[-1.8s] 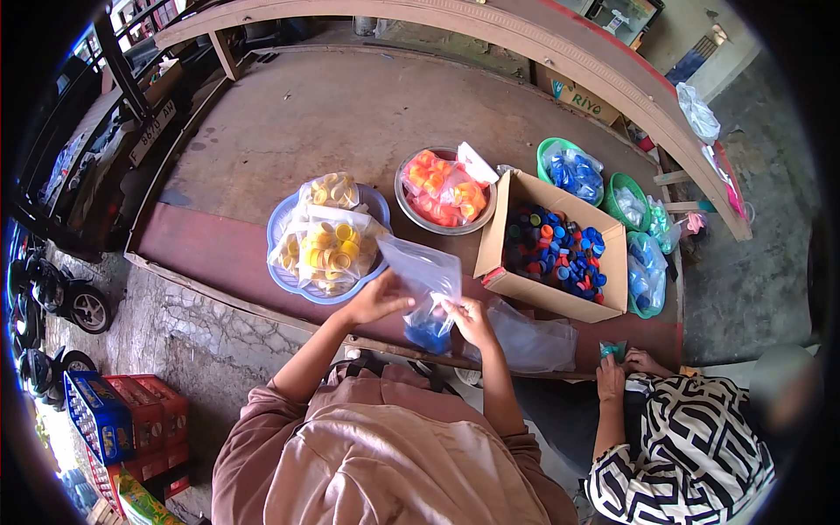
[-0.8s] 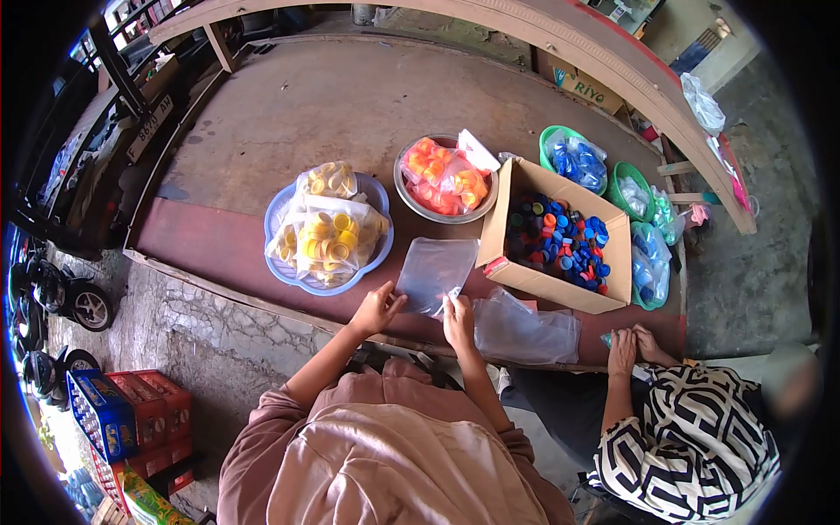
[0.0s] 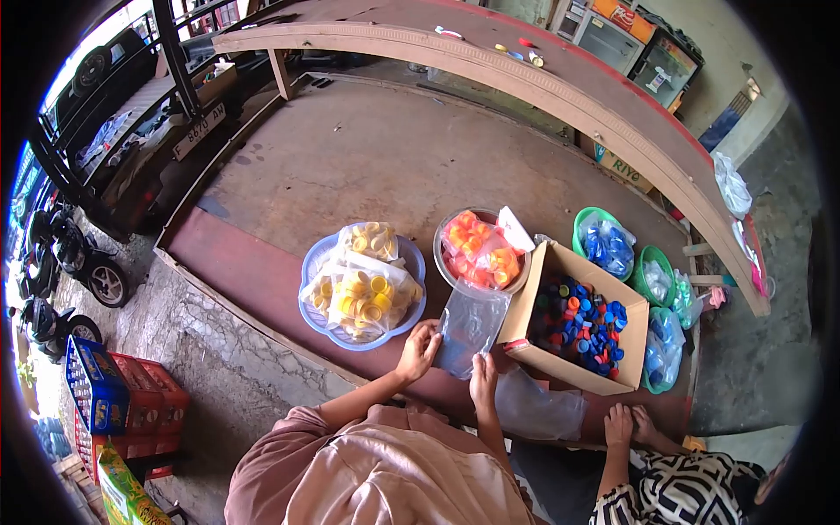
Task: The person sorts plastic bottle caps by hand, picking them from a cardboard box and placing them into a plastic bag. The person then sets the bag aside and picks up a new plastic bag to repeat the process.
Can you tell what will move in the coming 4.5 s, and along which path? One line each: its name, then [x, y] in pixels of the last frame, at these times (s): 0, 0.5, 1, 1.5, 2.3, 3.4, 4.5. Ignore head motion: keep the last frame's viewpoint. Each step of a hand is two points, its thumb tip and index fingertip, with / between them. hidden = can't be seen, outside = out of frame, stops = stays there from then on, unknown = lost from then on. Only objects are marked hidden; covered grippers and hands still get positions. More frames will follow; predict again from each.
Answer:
clear plastic bag of blue caps: [466, 336] [469, 332] [461, 345] [459, 348] [458, 351] [451, 361] [449, 361]
left hand: [440, 335]/[438, 335] [448, 332]/[444, 325] [437, 335]/[441, 349] [440, 332]/[437, 318] [437, 330]/[443, 320] [434, 338]/[437, 330] [429, 336]/[432, 332]
right hand: [474, 356]/[472, 357] [480, 344]/[470, 343] [479, 353]/[470, 351] [490, 348]/[497, 338] [489, 348]/[495, 338] [482, 356]/[483, 348] [482, 356]/[479, 350]

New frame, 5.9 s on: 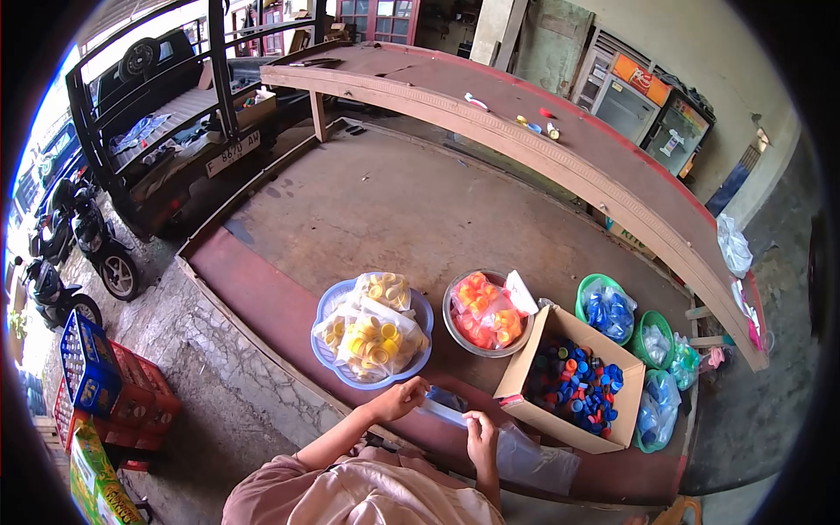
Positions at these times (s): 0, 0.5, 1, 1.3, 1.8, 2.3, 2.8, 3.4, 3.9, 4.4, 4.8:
clear plastic bag of blue caps: [444, 406] [440, 406] [430, 425] [427, 433] [426, 438] [427, 424] [427, 422] [468, 409] [608, 310] [600, 304] [603, 304]
left hand: [424, 400]/[428, 392] [423, 408]/[425, 401] [417, 423]/[422, 413] [416, 418]/[419, 411] [412, 431]/[415, 419] [421, 401]/[416, 397] [425, 384]/[428, 384] [437, 377]/[442, 372] [442, 365]/[450, 366] [445, 353]/[453, 354] [443, 353]/[452, 354]
right hand: [466, 420]/[467, 414] [463, 422]/[461, 419] [450, 437]/[451, 427] [454, 433]/[451, 427] [442, 443]/[443, 433] [457, 412]/[459, 402] [458, 419]/[455, 413] [491, 406]/[486, 410] [616, 313]/[613, 313] [608, 297]/[603, 304] [610, 303]/[613, 311]

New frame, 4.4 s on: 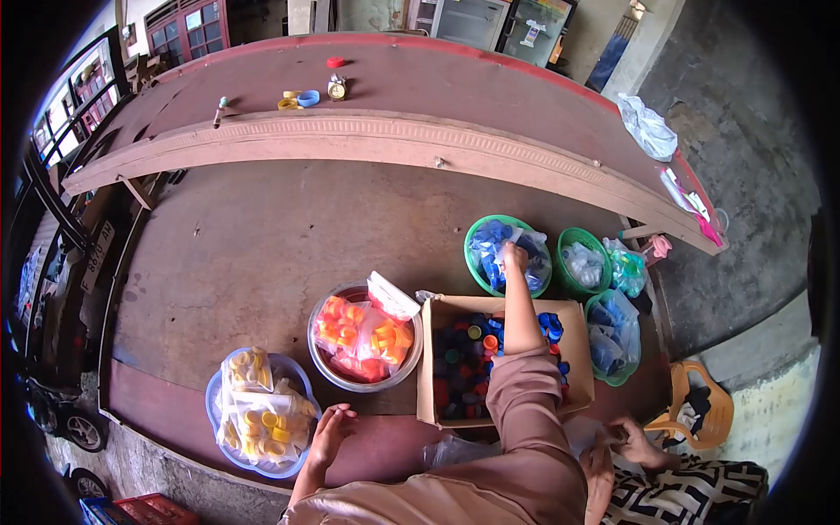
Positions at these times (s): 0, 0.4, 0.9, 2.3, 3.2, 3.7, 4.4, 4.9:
clear plastic bag: hidden hidden [468, 468] [457, 473] [370, 499] [368, 493] [373, 510] [392, 514]
left hand: [335, 412]/[346, 406] [333, 415]/[343, 409] [345, 454]/[356, 448] [375, 491]/[381, 482] [366, 513]/[357, 511] [376, 509]/[375, 503] [357, 494]/[369, 494] [381, 520]/[388, 491]
right hand: [506, 239]/[503, 248] [510, 249]/[519, 253] [488, 451]/[495, 445] [459, 469]/[461, 467] [370, 510]/[371, 505] [404, 491]/[406, 489] [397, 484]/[388, 492] [419, 476]/[406, 478]

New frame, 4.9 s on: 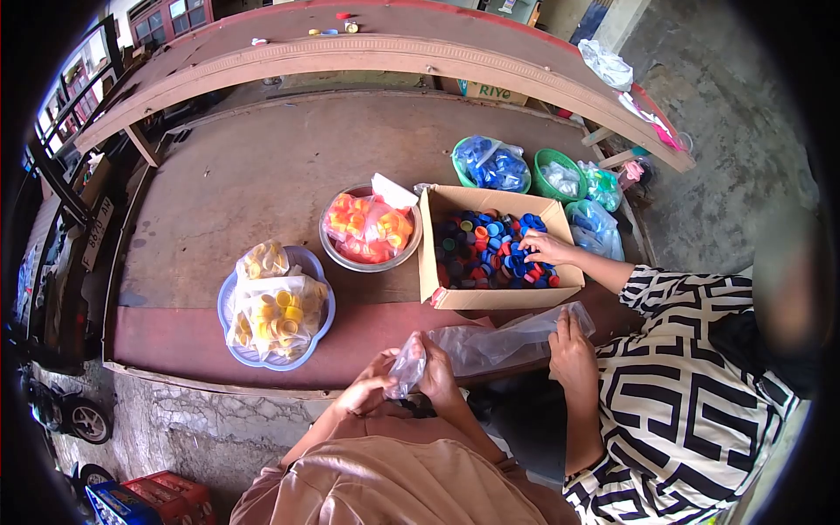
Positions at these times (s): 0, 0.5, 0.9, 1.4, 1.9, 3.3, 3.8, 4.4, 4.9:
clear plastic bag: [407, 366] [389, 334] [393, 318] [388, 318] [394, 322] [384, 308] [383, 326] [380, 346] [399, 332]
left hand: [395, 380]/[400, 352] [361, 332]/[361, 325] [370, 337]/[356, 311] [352, 342]/[352, 325] [364, 345]/[369, 326] [371, 354]/[369, 328] [365, 349]/[358, 331] [406, 369]/[375, 318] [415, 373]/[395, 303]
right hand: [429, 335]/[417, 335] [407, 339]/[403, 298] [397, 336]/[399, 314] [395, 351]/[388, 322] [397, 339]/[396, 317] [415, 338]/[418, 323] [420, 345]/[417, 329] [398, 354]/[402, 332] [407, 325]/[411, 314]

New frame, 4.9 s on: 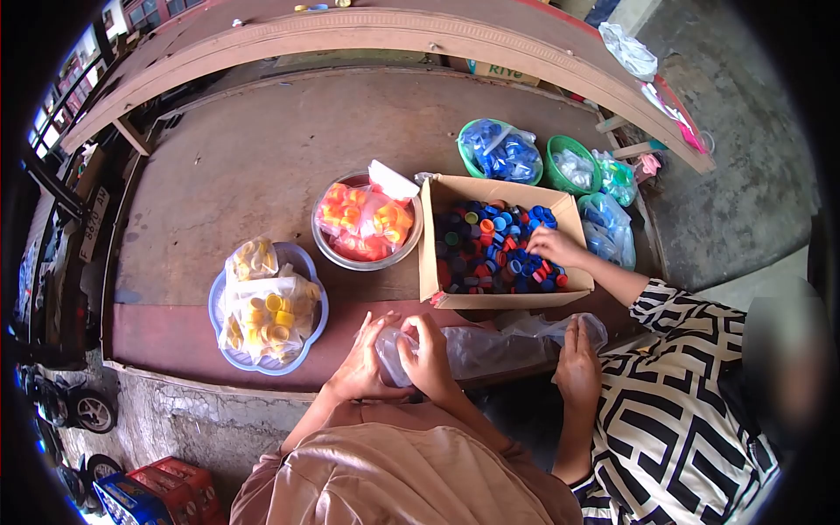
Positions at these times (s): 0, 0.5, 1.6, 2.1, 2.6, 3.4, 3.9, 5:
clear plastic bag: [392, 353] [387, 334] [381, 330] [387, 336] [377, 340] stops
left hand: [410, 388]/[389, 318] [398, 357]/[383, 309] [390, 349]/[373, 300] [392, 358]/[379, 305] [389, 359]/[369, 308] [387, 362]/[370, 312] [388, 359]/[367, 313] [389, 356]/[368, 309]
right hand: [402, 338]/[407, 328] [398, 331]/[405, 324] [465, 271]/[469, 263] [454, 271]/[457, 261] [462, 244]/[455, 251] [447, 242]/[448, 246] [458, 230]/[458, 240] [498, 227]/[503, 222]

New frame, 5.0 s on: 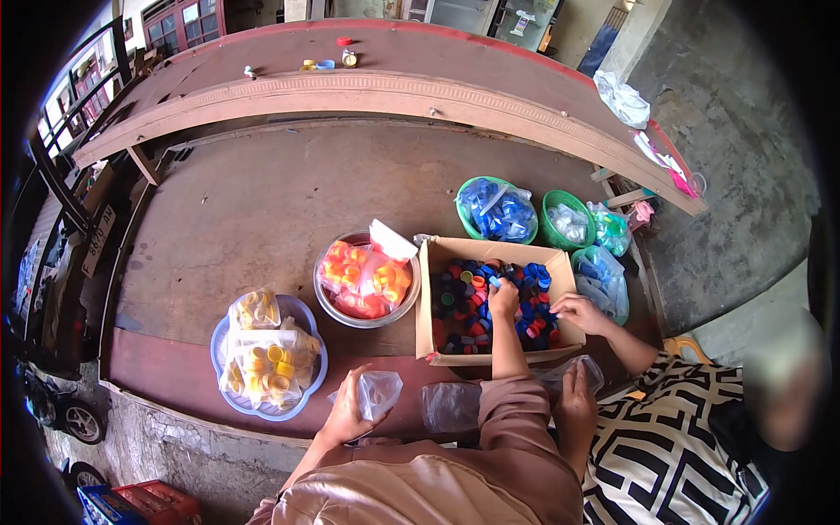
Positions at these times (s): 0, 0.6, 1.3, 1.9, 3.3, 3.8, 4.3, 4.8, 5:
light blue bottle cap: [495, 282] [385, 388] hidden hidden hidden hidden hidden hidden hidden
right hand: [493, 286]/[498, 281] [386, 397]/[391, 384] [468, 296]/[473, 285] [392, 396]/[398, 367] [484, 284]/[494, 275] [383, 396]/[383, 374] [503, 295]/[510, 290] [511, 292]/[517, 292] [491, 300]/[493, 300]

